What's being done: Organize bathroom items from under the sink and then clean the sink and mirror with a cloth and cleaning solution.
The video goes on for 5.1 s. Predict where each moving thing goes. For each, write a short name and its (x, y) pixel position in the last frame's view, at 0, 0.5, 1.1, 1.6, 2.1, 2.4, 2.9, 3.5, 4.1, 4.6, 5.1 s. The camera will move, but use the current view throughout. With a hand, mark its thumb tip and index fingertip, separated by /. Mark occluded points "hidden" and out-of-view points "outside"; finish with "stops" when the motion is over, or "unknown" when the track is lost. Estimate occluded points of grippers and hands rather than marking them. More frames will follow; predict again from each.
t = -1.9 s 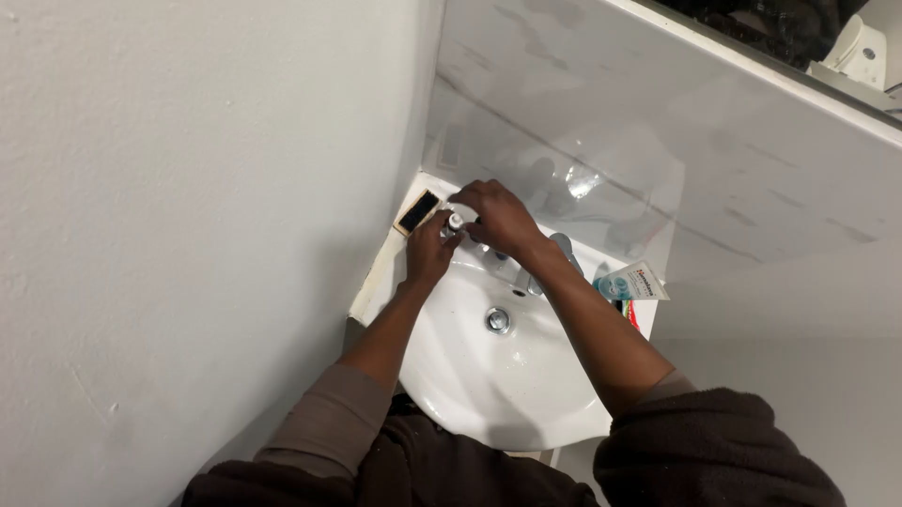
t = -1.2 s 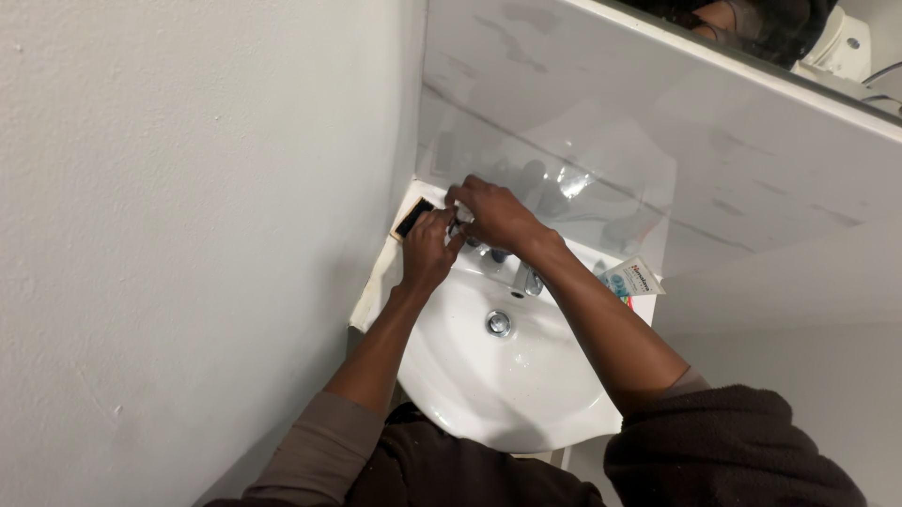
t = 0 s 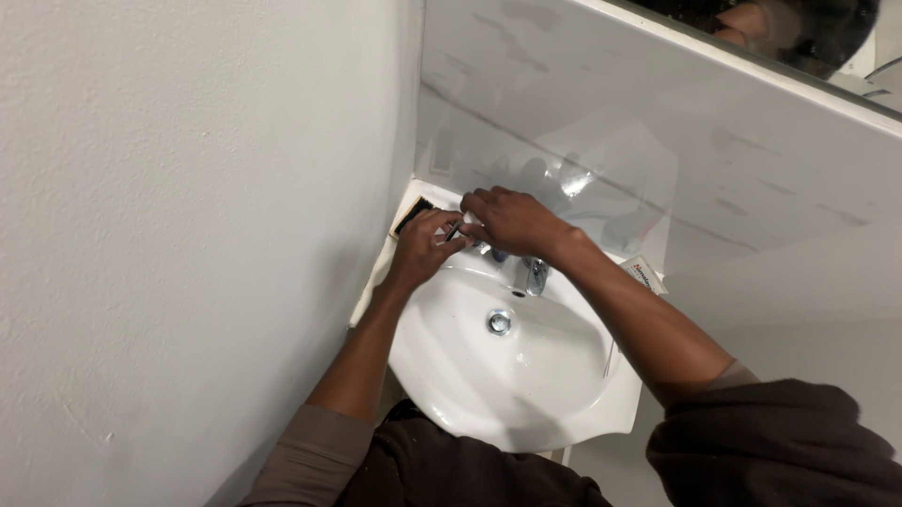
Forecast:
small dark bottle with white dropper cap: (450, 232) (461, 234) (453, 237) (440, 242) (465, 285) (476, 367) (412, 453) (434, 367) (384, 413) (344, 433) (455, 378)
small black bottle with narrow white nozzle: hidden hidden hidden (477, 230) (491, 273) (523, 368) (469, 466) (454, 386) (446, 448) (451, 503) (473, 388)
white left cabinet door: hidden hidden hidden hidden hidden hidden hidden (403, 335) (381, 330) (342, 335) (342, 335)
white right cabinet door: hidden hidden hidden hidden hidden hidden hidden (473, 406) (479, 426) (483, 455) (483, 455)
left hand: (471, 242)/(463, 218) (481, 250)/(472, 227) (474, 250)/(467, 228) (454, 254)/(440, 233) (485, 296)/(489, 278) (501, 385)/(503, 360) (420, 465)/(429, 452) (438, 379)/(438, 359) (400, 415)/(394, 406) (359, 432)/(353, 427) (458, 385)/(455, 375)
right hand: (462, 229)/(470, 212) (470, 214)/(494, 224) (466, 228)/(484, 230) (485, 232)/(483, 221) (485, 282)/(492, 267) (526, 372)/(515, 354) (451, 465)/(459, 454) (443, 386)/(451, 377) (435, 441)/(445, 435) (442, 494)/(449, 495) (464, 389)/(475, 386)

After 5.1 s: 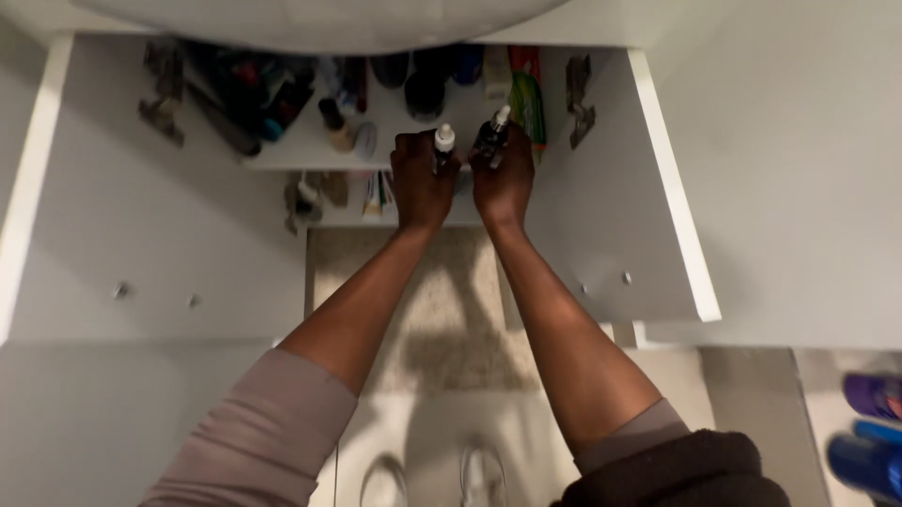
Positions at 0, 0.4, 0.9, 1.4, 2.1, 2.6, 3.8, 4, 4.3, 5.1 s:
small dark bottle with white dropper cap: (443, 149) (469, 100) hidden hidden hidden hidden hidden hidden hidden (423, 91)
small black bottle with narrow white nozzle: (492, 138) (487, 100) hidden hidden hidden hidden hidden hidden hidden (448, 85)
blue toothbrush: hidden hidden hidden hidden hidden hidden hidden hidden (367, 296) (374, 131)
red and green toothpaste tube: hidden hidden hidden hidden hidden hidden hidden hidden (433, 256) (417, 136)
left hand: (457, 157)/(439, 144) (470, 123)/(464, 128) (461, 113)/(422, 110) unknown
right hand: (475, 153)/(494, 131) (488, 117)/(490, 114) (466, 117)/(455, 112) unknown

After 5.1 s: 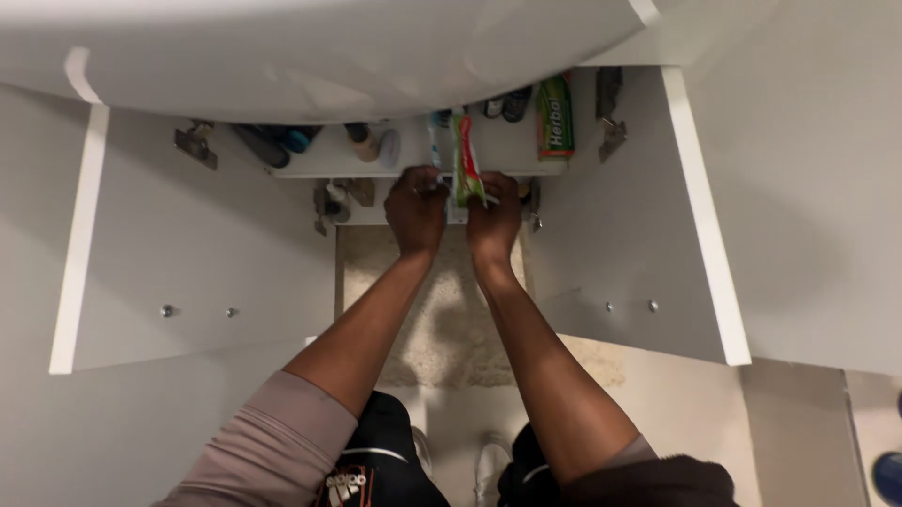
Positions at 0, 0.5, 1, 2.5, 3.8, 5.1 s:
blue toothbrush: (435, 155) (431, 170) (442, 185) hidden hidden hidden
red and green toothpaste tube: (468, 161) (449, 165) (453, 173) hidden hidden hidden
left hand: (441, 182)/(433, 171) (436, 195)/(434, 180) (428, 167)/(430, 159) unknown
right hand: (475, 198)/(484, 177) (458, 185)/(462, 166) (463, 199)/(466, 169) unknown

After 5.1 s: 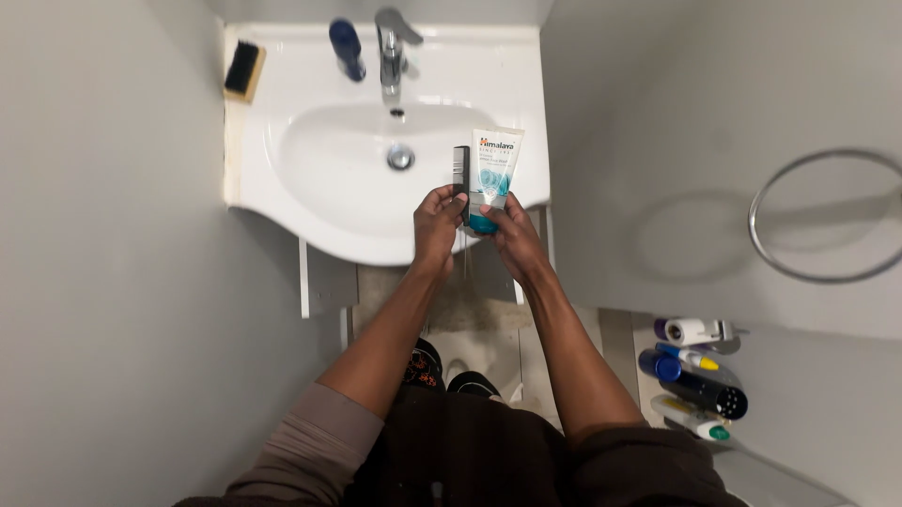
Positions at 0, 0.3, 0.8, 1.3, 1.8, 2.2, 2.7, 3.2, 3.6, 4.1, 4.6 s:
black tail comb: (461, 183) (469, 266) (447, 276) hidden hidden hidden hidden hidden hidden hidden hidden
white and teal face wash tube: (492, 177) (493, 264) (466, 269) (464, 228) hidden hidden hidden hidden hidden hidden hidden
blue roll-on deodorant: (347, 46) (347, 46) (347, 46) (347, 46) (347, 46) (347, 46) (347, 46) (347, 46) (368, 51) (377, 106) (449, 277)
left hand: (463, 195)/(462, 189) (470, 279)/(469, 274) (450, 291)/(447, 279) (444, 228)/(437, 221) (442, 230)/(435, 221) (436, 291)/(435, 287) (364, 223)/(353, 220) (293, 101)/(251, 56) (378, 66)/(349, 14) (393, 120)/(369, 97) (464, 301)/(446, 271)
right hand: (484, 205)/(481, 189) (491, 291)/(488, 272) (461, 297)/(464, 281) (456, 240)/(464, 228) (449, 239)/(458, 228) (441, 289)/(442, 284) (387, 227)/(386, 217) (375, 138)/(369, 126) (383, 76)/(382, 41) (382, 134)/(385, 105) (446, 300)/(442, 275)

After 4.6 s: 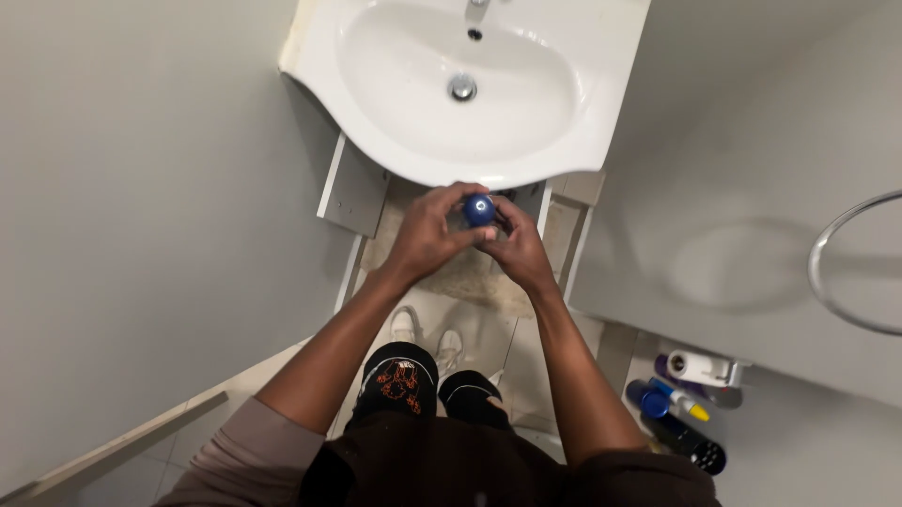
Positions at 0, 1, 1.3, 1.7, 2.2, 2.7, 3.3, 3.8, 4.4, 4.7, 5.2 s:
wooden brush with black bristles: outside outside outside outside outside outside outside (452, 118) (492, 283) (466, 291) (440, 251)
left hand: (495, 236)/(484, 193) (485, 247)/(478, 232) (483, 259)/(475, 243) (495, 272)/(486, 249) (410, 114)/(348, 65) outside outside (461, 126)/(433, 58) (521, 317)/(509, 257) (488, 314)/(475, 279) (451, 267)/(447, 259)
right hand: (468, 237)/(472, 205) (488, 220)/(492, 223) (492, 234)/(500, 230) (520, 246)/(524, 242) (445, 108)/(451, 91) outside outside (449, 65)/(463, 49) (525, 277)/(525, 262) (490, 309)/(495, 299) (454, 275)/(458, 259)

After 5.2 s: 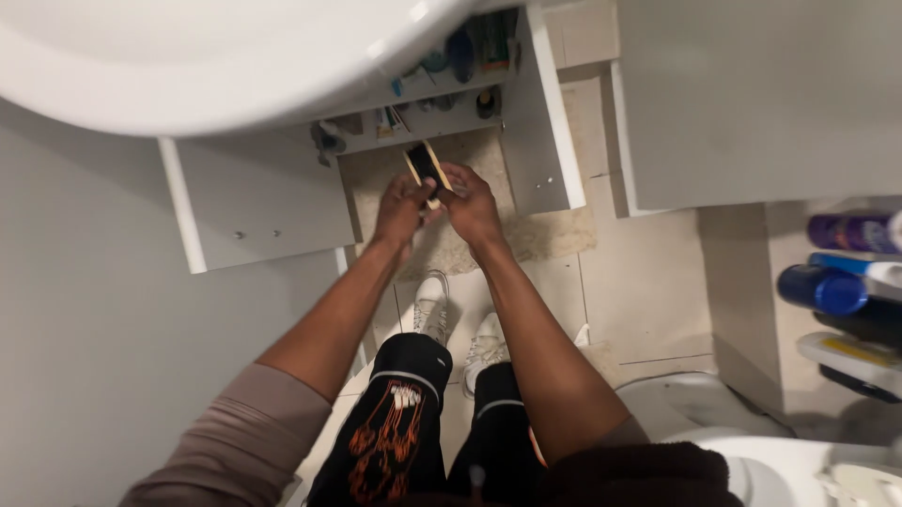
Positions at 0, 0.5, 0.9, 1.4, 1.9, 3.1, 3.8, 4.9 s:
white left cabinet door: (257, 197) (257, 197) (257, 197) (257, 197) (349, 184) hidden hidden hidden
white right cabinet door: (543, 127) (543, 127) (543, 127) (543, 127) (421, 169) hidden hidden hidden
wooden brush with black bristles: (427, 172) (405, 117) hidden hidden hidden hidden hidden hidden
left hand: (428, 180)/(422, 173) (401, 128)/(397, 131) (391, 127)/(380, 122) (225, 231)/(164, 224) (335, 176)/(328, 157) unknown
right hand: (438, 192)/(437, 165) (432, 169)/(428, 152) (421, 167)/(415, 153) (497, 151)/(518, 117) (399, 158)/(430, 157) unknown

